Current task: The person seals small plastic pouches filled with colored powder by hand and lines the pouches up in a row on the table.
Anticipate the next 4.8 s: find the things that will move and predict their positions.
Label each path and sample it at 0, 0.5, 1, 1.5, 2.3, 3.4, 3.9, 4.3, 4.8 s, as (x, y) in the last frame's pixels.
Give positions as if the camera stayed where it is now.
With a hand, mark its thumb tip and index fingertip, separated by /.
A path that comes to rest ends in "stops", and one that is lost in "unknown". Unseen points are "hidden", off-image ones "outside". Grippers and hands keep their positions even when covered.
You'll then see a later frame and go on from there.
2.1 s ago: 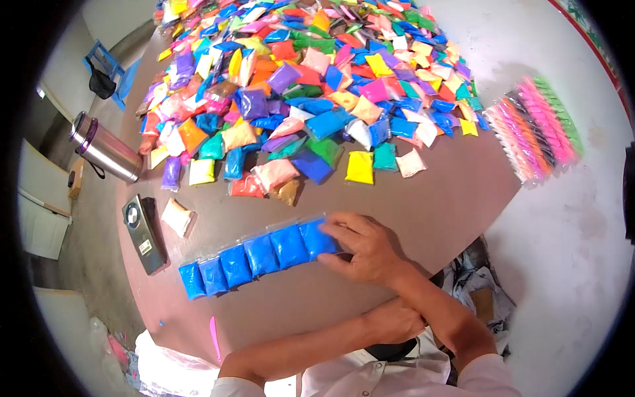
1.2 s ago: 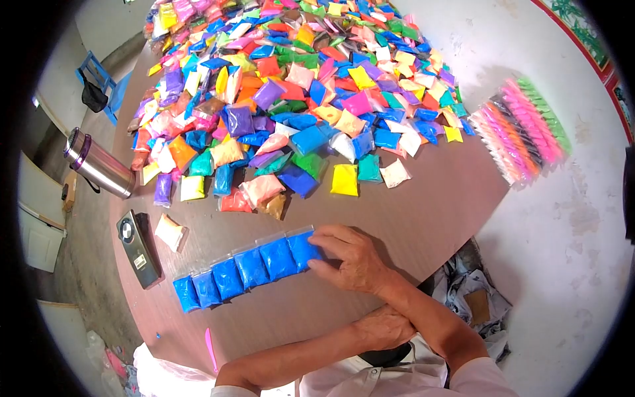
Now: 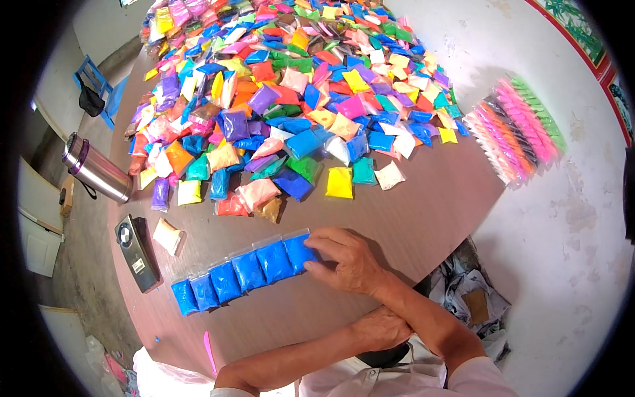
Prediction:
blue powder pouch: (381, 142) (381, 142) (381, 142) (381, 142) (370, 141) (371, 341) (384, 355) (392, 350) (394, 346)
left hand: (406, 335)/(411, 325) (405, 334)/(411, 326) (408, 333)/(413, 326) (406, 334)/(410, 326) (412, 333)/(400, 328) (363, 339)/(354, 340) (350, 349)/(337, 340) (382, 341)/(371, 345) (385, 344)/(379, 345)
right hand: (311, 265)/(312, 244) (311, 266)/(312, 244) (312, 265)/(313, 243) (312, 264)/(312, 243) (366, 150)/(373, 148) (382, 339)/(376, 332) (381, 338)/(374, 338) (395, 339)/(386, 337) (396, 336)/(388, 335)

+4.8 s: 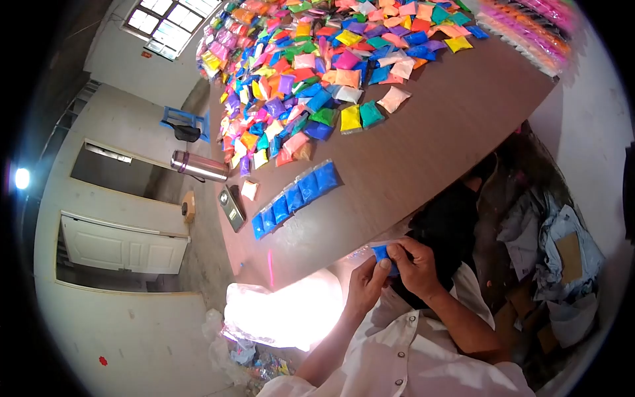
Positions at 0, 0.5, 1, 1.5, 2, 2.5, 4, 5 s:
left hand: (387, 258)/(391, 264) (344, 253)/(372, 258) (356, 264)/(354, 256) (358, 271)/(354, 260) (350, 255)/(366, 263) (367, 256)/(368, 269) (371, 262)/(368, 263) (379, 261)/(378, 265)
right hand: (392, 248)/(388, 248) (396, 240)/(391, 245) (402, 234)/(388, 242) (391, 238)/(380, 243) (389, 248)/(382, 247) (380, 258)/(376, 255) (390, 252)/(383, 242) (385, 255)/(382, 252)

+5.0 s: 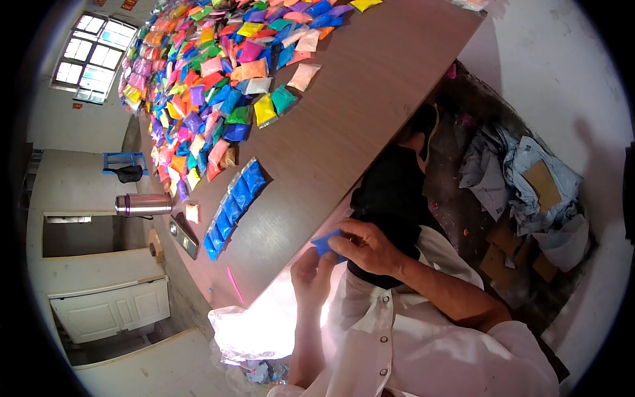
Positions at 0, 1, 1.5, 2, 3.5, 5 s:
left hand: (330, 250)/(332, 254) (317, 251)/(320, 252) (314, 250)/(316, 246) (313, 249)/(315, 245) (313, 253)/(313, 249) (317, 255)/(319, 258)
right hand: (332, 243)/(329, 240) (330, 251)/(327, 245) (329, 262)/(328, 249) (330, 262)/(326, 247) (331, 258)/(330, 247) (329, 252)/(326, 243)

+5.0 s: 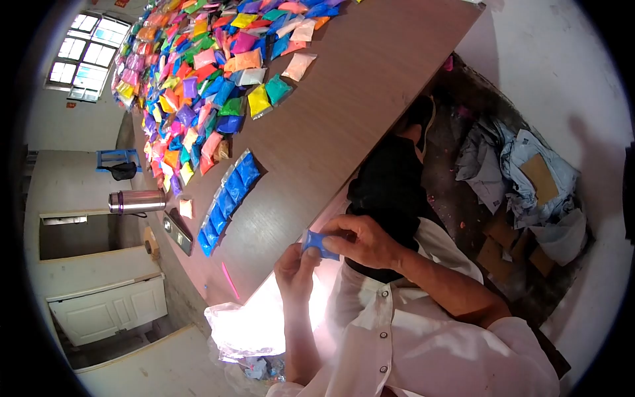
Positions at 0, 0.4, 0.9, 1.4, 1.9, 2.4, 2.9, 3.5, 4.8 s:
blue powder pouch: (317, 244) (316, 243) (316, 240) (319, 237) (319, 235) (317, 238) (319, 242) (319, 244) (324, 284)
left hand: (313, 248)/(316, 251) (316, 247)/(319, 243) (323, 247)/(328, 244) (330, 251)/(335, 250) (331, 249)/(334, 250) (318, 248)/(321, 249) (316, 249)/(319, 247) (314, 247)/(316, 250) (313, 281)/(312, 277)
right hand: (326, 245)/(322, 236) (327, 242)/(323, 234) (326, 239)/(323, 234) (325, 236)/(327, 234) (328, 235)/(323, 232) (326, 242)/(321, 236) (328, 244)/(327, 242) (328, 249)/(327, 244) (326, 286)/(328, 279)

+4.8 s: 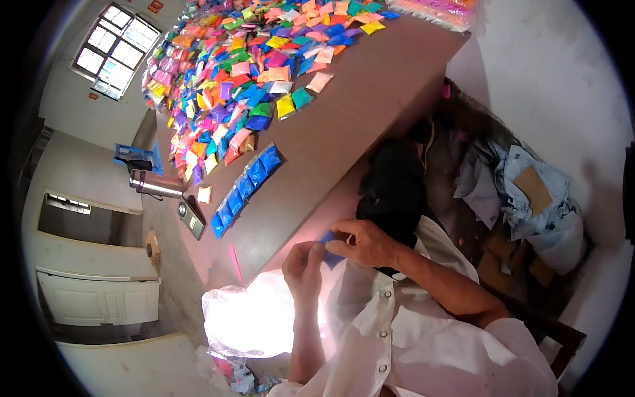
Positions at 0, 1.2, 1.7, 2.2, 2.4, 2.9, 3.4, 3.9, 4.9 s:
blue powder pouch: (328, 248) (318, 218) (314, 228) (307, 234) (309, 236) (307, 242) (307, 234) (318, 227) (318, 236)
left hand: (318, 246)/(318, 245) (314, 223)/(316, 231) (317, 237)/(321, 242) (315, 245)/(318, 249) (313, 249)/(316, 248) (311, 255)/(315, 257) (313, 246)/(307, 244) (317, 237)/(312, 234) (312, 240)/(311, 240)
right hand: (330, 246)/(332, 242) (331, 219)/(323, 215) (327, 231)/(319, 224) (317, 234)/(313, 232) (316, 236)/(314, 235) (311, 242)/(312, 241) (311, 243)/(313, 229) (319, 221)/(310, 217) (323, 236)/(317, 229)

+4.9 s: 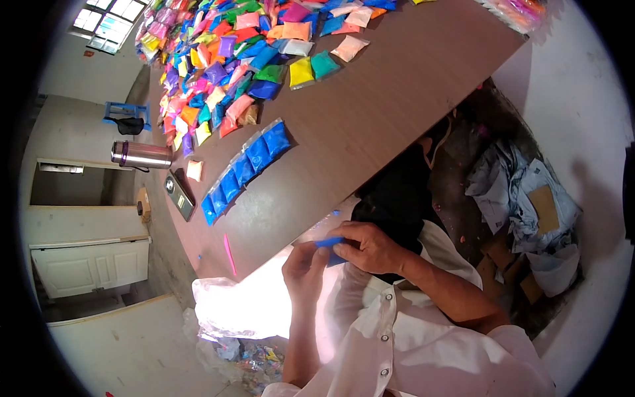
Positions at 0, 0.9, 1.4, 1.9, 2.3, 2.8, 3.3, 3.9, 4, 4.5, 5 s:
blue powder pouch: (330, 246) (327, 252) (326, 248) (325, 246) (325, 246) (327, 249) (328, 255) (212, 245) (204, 236) (203, 210) (206, 209)
left hand: (323, 249)/(320, 248) (319, 253)/(317, 248) (322, 256)/(321, 249) (326, 253)/(323, 250) (326, 251)/(323, 250) (325, 252)/(323, 251) (321, 255)/(320, 253) (201, 245)/(207, 244) (193, 237)/(199, 235) (193, 210)/(200, 208) (195, 208)/(202, 208)
right hand: (337, 251)/(330, 239) (332, 251)/(326, 241) (334, 250)/(326, 238) (334, 251)/(327, 237) (334, 252)/(327, 238) (333, 252)/(327, 241) (332, 246)/(326, 244) (335, 233)/(333, 239) (334, 234)/(333, 241) (331, 235)/(330, 236) (328, 236)/(328, 236)

